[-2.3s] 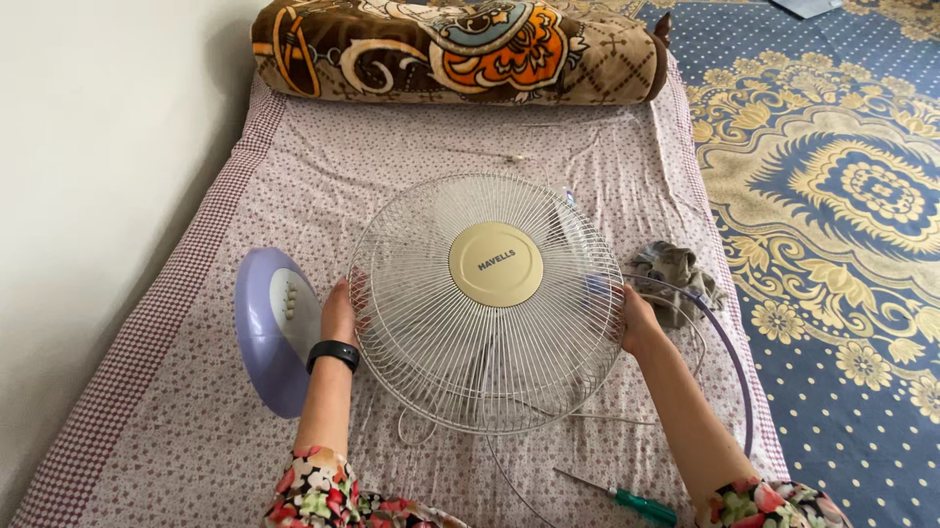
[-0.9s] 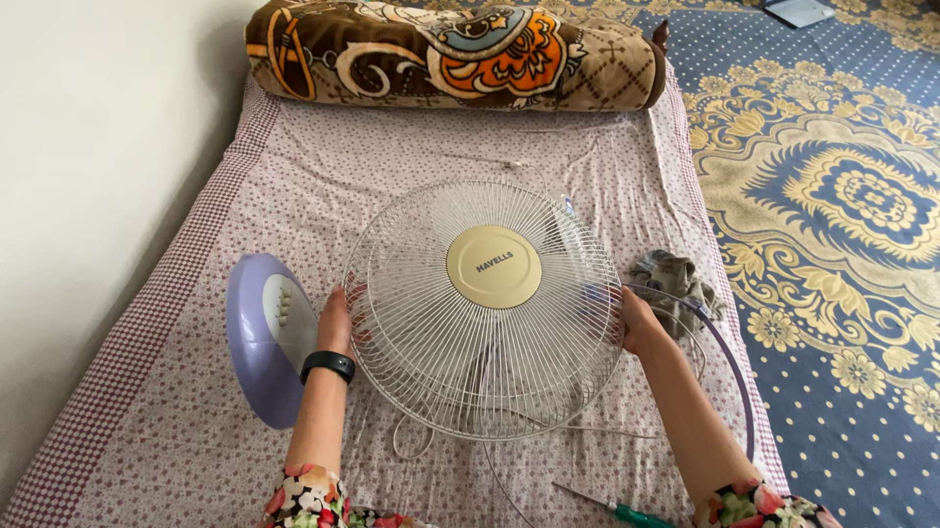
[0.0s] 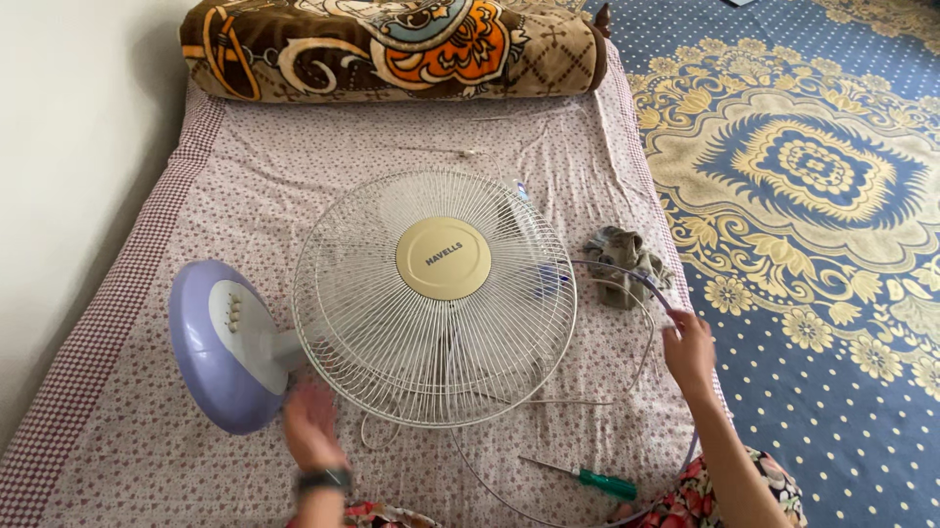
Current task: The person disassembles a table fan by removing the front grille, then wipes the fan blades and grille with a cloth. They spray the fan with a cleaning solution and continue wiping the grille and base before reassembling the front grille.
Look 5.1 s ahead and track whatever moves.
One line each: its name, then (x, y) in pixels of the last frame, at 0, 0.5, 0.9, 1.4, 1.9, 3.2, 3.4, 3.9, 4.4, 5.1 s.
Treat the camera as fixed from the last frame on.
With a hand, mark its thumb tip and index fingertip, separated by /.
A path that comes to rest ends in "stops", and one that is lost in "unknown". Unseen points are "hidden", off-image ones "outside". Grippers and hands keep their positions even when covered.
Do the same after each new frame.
white wire front fan grille with cream badge: (438, 289) (438, 289) (438, 289) (438, 289) (434, 295) (429, 290) (449, 305) (445, 297) stops
purple plastic grille rim ring: (576, 399) (577, 394) (625, 369) (663, 418) (631, 414) (891, 202) (583, 197) (450, 295) (452, 307) (446, 303)
left hand: (295, 401)/(309, 389) (509, 494)/(513, 489) (584, 488)/(588, 482) (571, 486)/(592, 444) (443, 401)/(501, 397) (437, 403)/(488, 389) (473, 432)/(508, 411) (417, 410)/(412, 383) (315, 346)/(301, 332) (314, 351)/(292, 319)
right hand: (667, 327)/(668, 314) (577, 468)/(566, 458) (671, 504)/(685, 488) outside outside (872, 388)/(888, 390) (619, 334)/(625, 335) (463, 388)/(488, 375) (476, 376)/(481, 354) (612, 324)/(582, 314)

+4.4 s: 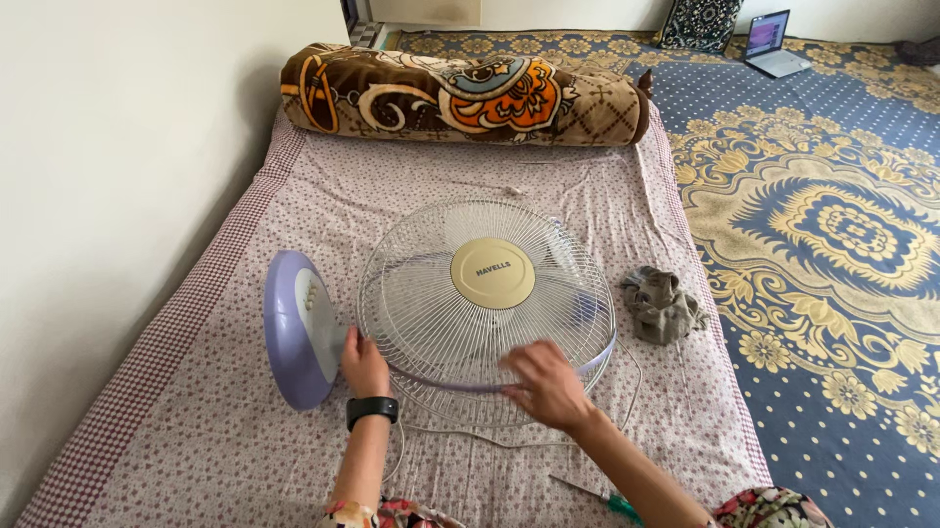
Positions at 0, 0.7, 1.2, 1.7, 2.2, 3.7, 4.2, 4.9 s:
purple plastic grille rim ring: (489, 320) (485, 315) (530, 302) (490, 290) (489, 295) (488, 306) stops
left hand: (368, 339)/(355, 327) (370, 339)/(356, 308) (416, 311)/(403, 278) (374, 324)/(364, 296) (379, 329)/(365, 304) (372, 345)/(358, 327) stops
right hand: (510, 376)/(515, 358) (638, 350)/(609, 341) (640, 348)/(635, 339) (594, 308)/(613, 291) (601, 303)/(612, 294) (626, 308)/(621, 296) stops

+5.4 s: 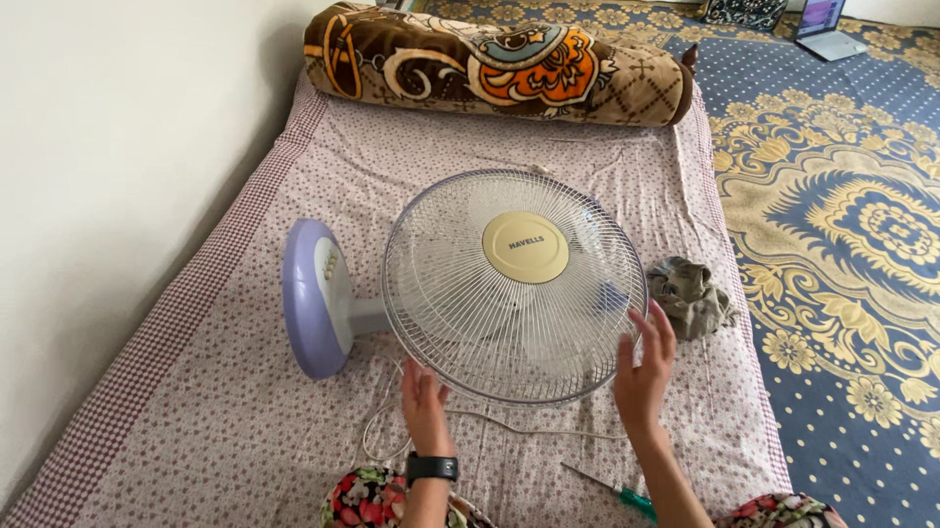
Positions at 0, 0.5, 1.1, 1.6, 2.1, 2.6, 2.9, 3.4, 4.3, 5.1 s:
left hand: (426, 370)/(405, 355) (438, 381)/(420, 368) (441, 381)/(426, 367) (433, 384)/(423, 370) (439, 387)/(439, 379) (444, 382)/(443, 379) (442, 381)/(445, 380) (441, 381)/(433, 364) (440, 385)/(436, 361) (389, 308)/(371, 290)
right hand: (624, 334)/(633, 310) (517, 396)/(518, 330) (512, 419)/(517, 340) (500, 416)/(506, 342) (500, 415)/(500, 364) (500, 418)/(501, 363) (493, 413)/(495, 364) (491, 416)/(493, 348) (490, 420)/(484, 347) (660, 278)/(667, 265)

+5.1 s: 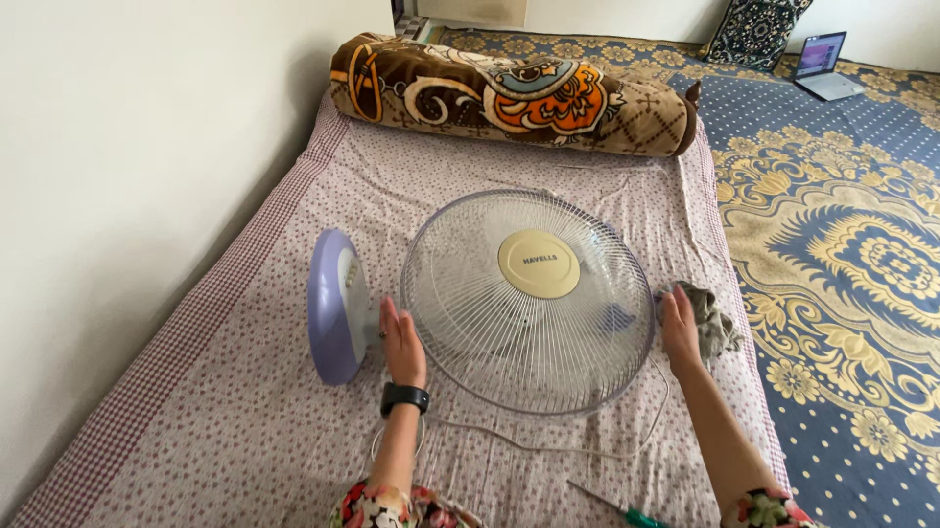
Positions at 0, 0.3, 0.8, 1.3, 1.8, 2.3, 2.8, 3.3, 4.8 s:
left hand: (406, 313)/(387, 296) (420, 305)/(401, 285) (416, 303)/(396, 283) (403, 304)/(391, 284) (395, 312)/(387, 299) (400, 320)/(393, 305) (399, 322)/(393, 312) (401, 318)/(393, 308) (405, 342)/(393, 330)
right hand: (668, 295)/(674, 283) (657, 291)/(654, 285) (643, 302)/(651, 290) (653, 308)/(652, 295) (656, 312)/(650, 298) (655, 310)/(638, 306) (653, 311)/(638, 306) (649, 313)/(639, 304) (659, 329)/(648, 318)

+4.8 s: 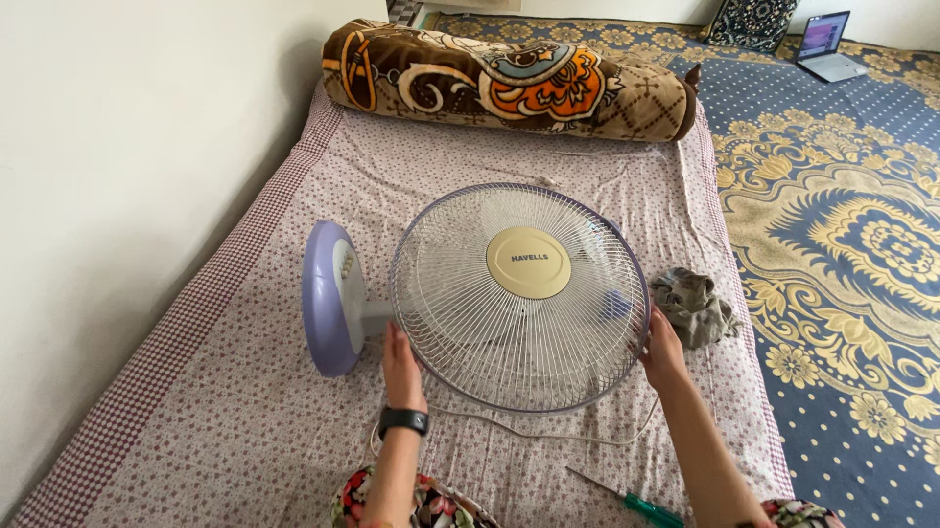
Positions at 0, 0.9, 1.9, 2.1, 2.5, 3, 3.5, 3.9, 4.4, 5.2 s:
white wire front fan grille with cream badge: (521, 292) (523, 288) (525, 289) (524, 289) (528, 292) (528, 297) (533, 302) (369, 270) stops
purple plastic grille rim ring: (520, 298) (520, 294) (521, 295) (521, 296) (527, 299) (525, 304) (532, 309) (367, 277) stops
left hand: (400, 333)/(388, 321) (493, 396)/(459, 385) (483, 393)/(458, 382) (434, 378)/(417, 368) (429, 365)/(412, 347) (432, 365)/(410, 346) (436, 360)/(410, 344) (513, 358)/(498, 315) (517, 370)/(511, 331) (569, 462)/(577, 451)
right hand: (655, 315)/(644, 304) (602, 383)/(598, 369) (614, 381)/(602, 378) (643, 366)/(650, 361) (634, 350)/(649, 339) (633, 352)/(641, 337) (634, 352)/(642, 341) (561, 339)/(569, 297) (563, 328)/(577, 291) (674, 310)/(670, 303)

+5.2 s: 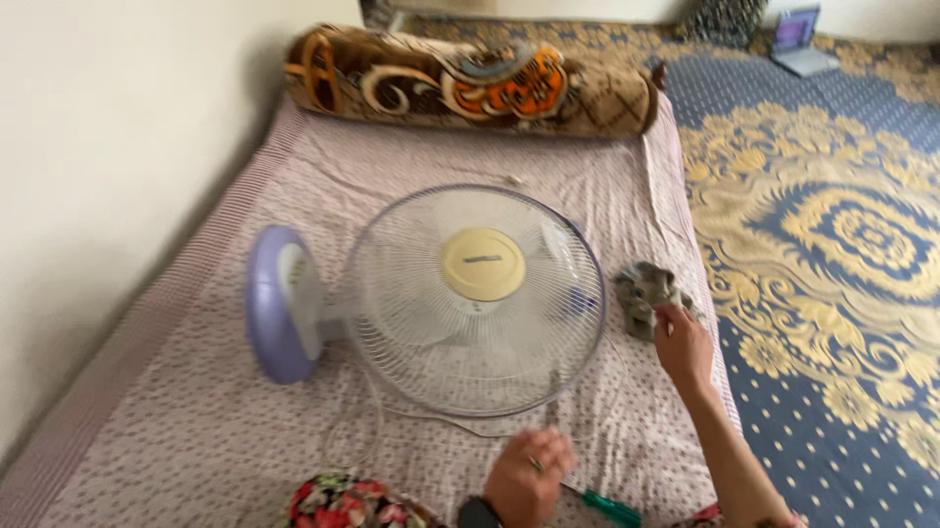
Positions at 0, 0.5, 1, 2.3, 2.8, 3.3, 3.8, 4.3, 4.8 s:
crumpled grey cleaning cloth: (652, 298) (598, 295) (629, 302) (340, 240) (345, 249) (390, 310) (382, 340) (405, 320) (390, 338)
left hand: (554, 465)/(563, 455) (530, 490)/(535, 472) (374, 437)/(372, 407) (363, 328)/(346, 308) (361, 322)/(337, 293) (364, 325)/(336, 291) (355, 313)/(337, 291) (352, 314)/(336, 294) (353, 318)/(337, 300)
right hand: (656, 320)/(653, 313) (574, 309)/(581, 276) (631, 290)/(642, 275) (329, 265)/(335, 241) (345, 284)/(350, 263) (391, 296)/(385, 301) (384, 326)/(386, 316) (405, 351)/(403, 318) (383, 350)/(388, 330)

